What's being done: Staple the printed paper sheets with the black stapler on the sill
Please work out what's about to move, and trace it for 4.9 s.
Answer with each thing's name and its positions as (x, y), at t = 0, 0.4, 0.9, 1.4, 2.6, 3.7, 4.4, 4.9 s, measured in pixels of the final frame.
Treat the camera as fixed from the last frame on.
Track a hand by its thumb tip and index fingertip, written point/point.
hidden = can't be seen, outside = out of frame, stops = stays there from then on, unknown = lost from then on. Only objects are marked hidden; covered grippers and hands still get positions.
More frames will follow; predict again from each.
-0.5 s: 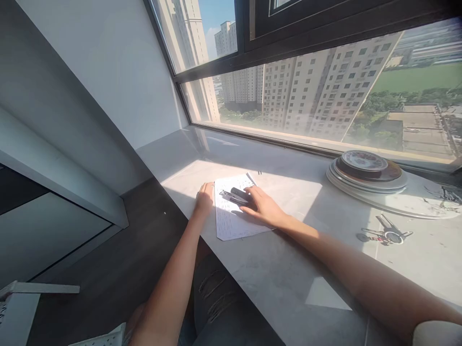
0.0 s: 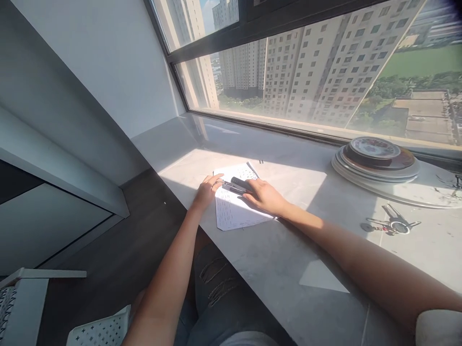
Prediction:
black stapler: (242, 187) (241, 191) (241, 190) (241, 190) (241, 189) (245, 197) stops
printed paper sheets: (242, 199) (242, 199) (242, 199) (242, 199) (242, 199) (242, 199) (242, 199) (220, 215)
long staple strip: hidden (216, 189) (225, 188) (225, 189) hidden hidden hidden hidden
left hand: (219, 183)/(225, 178) (222, 187)/(227, 185) (225, 189)/(228, 190) (224, 189)/(228, 190) (231, 199)/(225, 179) (209, 192)/(209, 183) (187, 185)/(191, 181) (190, 186)/(195, 185)
right hand: (244, 195)/(245, 189) (246, 194)/(245, 190) (244, 194)/(245, 190) (244, 194)/(245, 190) (246, 193)/(245, 189) (277, 176)/(277, 182) (222, 181)/(218, 172) (219, 184)/(216, 176)

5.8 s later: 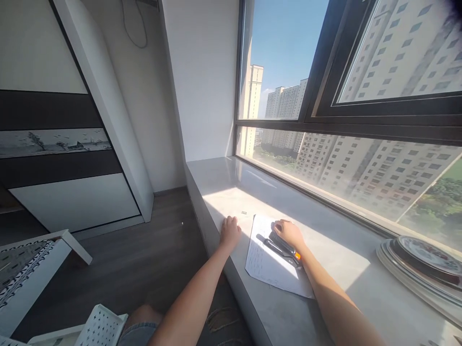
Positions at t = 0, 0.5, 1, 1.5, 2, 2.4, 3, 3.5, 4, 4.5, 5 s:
black stapler: (284, 249) (284, 249) (284, 249) (284, 249) (277, 247) (298, 233) (314, 236) (310, 238) (307, 245) (303, 244) (302, 244)
printed paper sheets: (276, 257) (276, 257) (276, 257) (275, 258) (275, 257) (279, 254) (278, 254) (278, 252) (277, 249) (276, 248) (274, 247)
left hand: (236, 226)/(239, 223) (235, 227)/(238, 224) (238, 226)/(245, 224) (256, 245)/(261, 240) (255, 246)/(260, 241) (255, 245)/(260, 239) (256, 244)/(260, 238) (255, 243)/(259, 238) stops
right hand: (276, 227)/(277, 232) (273, 226)/(283, 234) (279, 216)/(279, 226) (273, 221)/(285, 231) (275, 253)/(277, 245) (300, 233)/(301, 236) (313, 232)/(315, 229) (316, 241)/(312, 237) (310, 236)/(313, 248) (306, 237)/(308, 249) (306, 238)/(307, 250)

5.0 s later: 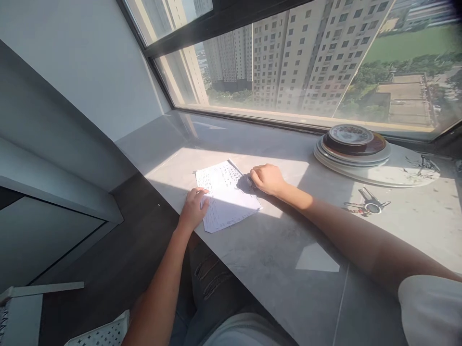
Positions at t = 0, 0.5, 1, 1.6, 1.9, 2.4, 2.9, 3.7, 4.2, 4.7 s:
black stapler: (252, 179) (253, 186) (253, 184) (253, 184) (260, 181) (272, 177) (259, 183) (237, 190) (224, 193) (222, 195)
left hand: (206, 199)/(210, 193) (206, 199)/(210, 193) (205, 199)/(209, 193) (205, 199)/(209, 194) (205, 199)/(209, 194) (204, 200)/(209, 195) (205, 201)/(211, 194) (209, 204)/(208, 193) (210, 204)/(205, 190) (212, 203)/(199, 186)
right hand: (252, 173)/(256, 182) (251, 177)/(257, 187) (252, 174)/(258, 184) (252, 175)/(257, 186) (248, 180)/(255, 186) (246, 180)/(253, 187) (255, 184)/(262, 183) unknown

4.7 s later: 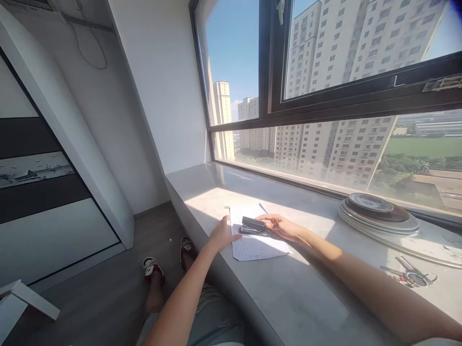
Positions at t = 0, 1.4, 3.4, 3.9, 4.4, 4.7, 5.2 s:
left hand: (242, 235)/(231, 217) (232, 217)/(232, 213) (223, 213)/(226, 214) (222, 216)/(226, 214) (225, 219)/(227, 217) (225, 220)/(229, 218) (231, 215)/(233, 221)
right hand: (265, 223)/(257, 223) (263, 225)/(257, 219) (274, 216)/(269, 214) (277, 216)/(273, 215) (266, 225)/(265, 226) (264, 225)/(261, 223) (258, 228)/(254, 221)

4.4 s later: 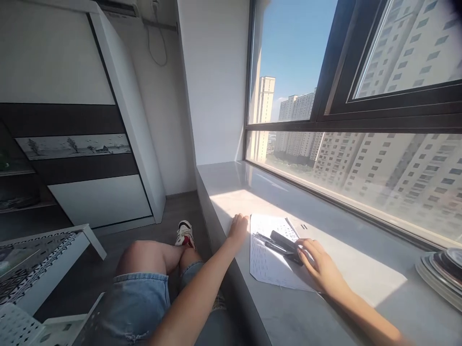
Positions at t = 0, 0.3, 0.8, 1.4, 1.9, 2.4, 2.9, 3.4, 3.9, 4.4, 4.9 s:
long staple strip: hidden hidden (250, 218) hidden hidden hidden (263, 234) (262, 234) (262, 234) (262, 235) hidden
left hand: (247, 226)/(250, 224) (247, 226)/(251, 226) (255, 224)/(256, 230) (258, 231)/(265, 234) (262, 237)/(267, 239) (263, 237)/(267, 239) (262, 237)/(266, 239) (264, 237)/(268, 237) (265, 238)/(267, 238) (264, 239)/(268, 237) (255, 232)/(258, 228)
right hand: (297, 249)/(294, 249) (294, 248)/(290, 244) (284, 249)/(281, 239) (286, 249)/(283, 240) (286, 249)/(283, 241) (285, 249)/(284, 242) (285, 250)/(285, 245) stops

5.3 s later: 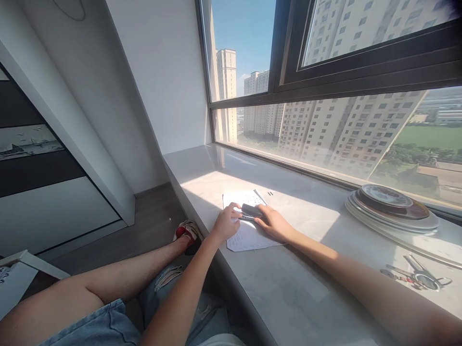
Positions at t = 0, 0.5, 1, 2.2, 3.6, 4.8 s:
black stapler: (251, 213) (257, 216) (277, 225) (277, 225) (259, 219) (271, 220)
printed paper sheets: (250, 223) (250, 223) (250, 223) (223, 235) (257, 227) (256, 228)
left hand: (236, 222)/(241, 209) (224, 214)/(229, 210) (224, 215)/(229, 210) (212, 212)/(213, 208) (241, 221)/(243, 214) (241, 225)/(241, 214)
right hand: (254, 218)/(254, 212) (259, 221)/(266, 220) (275, 197)/(281, 207) (219, 200)/(217, 191) (261, 224)/(260, 216) (261, 225)/(269, 220)

